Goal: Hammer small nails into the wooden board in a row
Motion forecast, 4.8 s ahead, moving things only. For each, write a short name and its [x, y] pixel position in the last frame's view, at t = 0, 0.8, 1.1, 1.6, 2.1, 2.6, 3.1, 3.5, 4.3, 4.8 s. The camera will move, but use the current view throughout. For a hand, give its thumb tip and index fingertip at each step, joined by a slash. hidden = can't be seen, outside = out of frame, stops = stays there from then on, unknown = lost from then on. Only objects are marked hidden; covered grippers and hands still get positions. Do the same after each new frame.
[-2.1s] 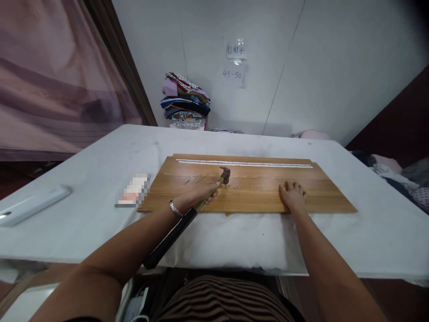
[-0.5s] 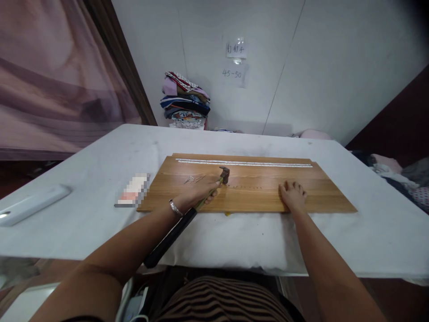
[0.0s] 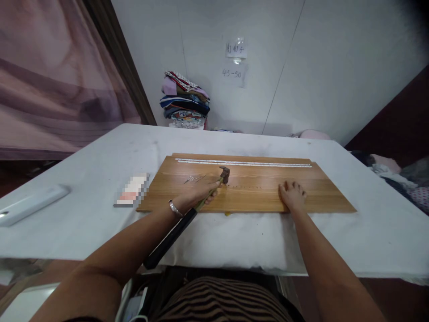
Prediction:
claw hammer with black and yellow handle: [190, 216] [234, 191] [251, 205] [258, 212] [252, 224] [251, 223] [251, 222] [249, 220] stops
left hand: [222, 182]/[220, 187] [230, 158]/[230, 163] [240, 168]/[238, 176] unknown

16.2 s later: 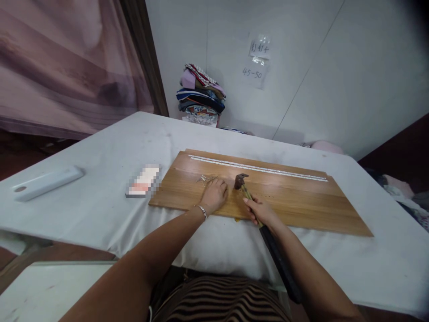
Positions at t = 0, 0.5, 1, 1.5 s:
claw hammer with black and yellow handle: [263, 229] [265, 229] [264, 230] [252, 215]
left hand: [226, 189]/[226, 192] [225, 190]/[226, 193] [225, 190]/[226, 193] [240, 173]/[240, 180]
right hand: [241, 199]/[248, 204] [243, 199]/[250, 204] [241, 200]/[248, 204] [241, 188]/[240, 181]

